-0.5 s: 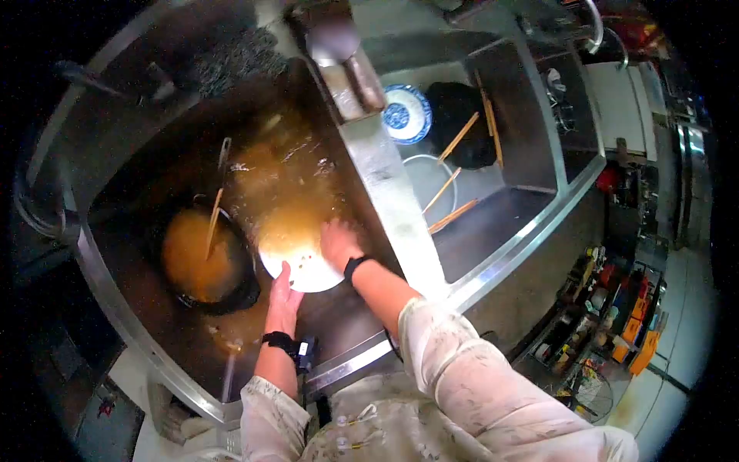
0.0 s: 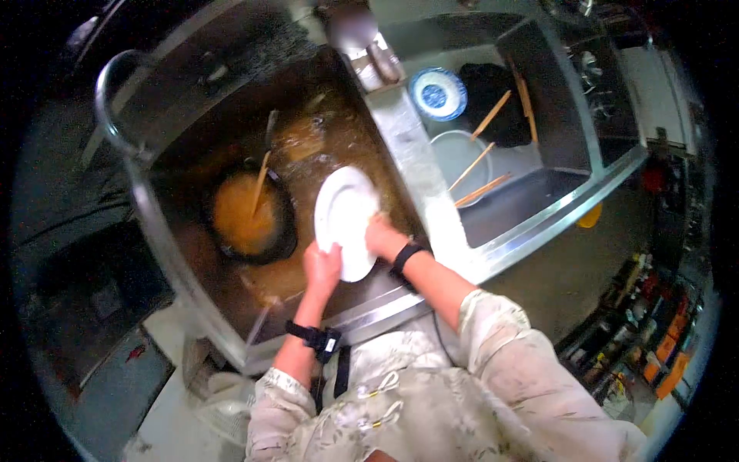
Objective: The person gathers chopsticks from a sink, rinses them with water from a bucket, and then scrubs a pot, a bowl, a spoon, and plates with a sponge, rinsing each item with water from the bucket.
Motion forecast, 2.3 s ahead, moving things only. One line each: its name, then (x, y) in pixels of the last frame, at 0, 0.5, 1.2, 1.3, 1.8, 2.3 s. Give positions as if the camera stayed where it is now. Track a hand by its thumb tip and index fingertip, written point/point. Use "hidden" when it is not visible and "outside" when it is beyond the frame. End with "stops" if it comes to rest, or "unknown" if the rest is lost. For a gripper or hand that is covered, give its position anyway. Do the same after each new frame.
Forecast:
large white plate: (348, 223) (279, 230) (298, 223) (297, 221) (308, 234) (297, 230)
left hand: (333, 242)/(328, 236) (262, 266)/(256, 252) (286, 257)/(262, 249) (289, 254)/(244, 251) (243, 264)/(249, 266) (258, 273)/(263, 262)
right hand: (368, 231)/(368, 224) (368, 218)/(373, 219) (343, 236)/(344, 224) (343, 236)/(344, 225) (357, 235)/(356, 219) (346, 218)/(341, 209)

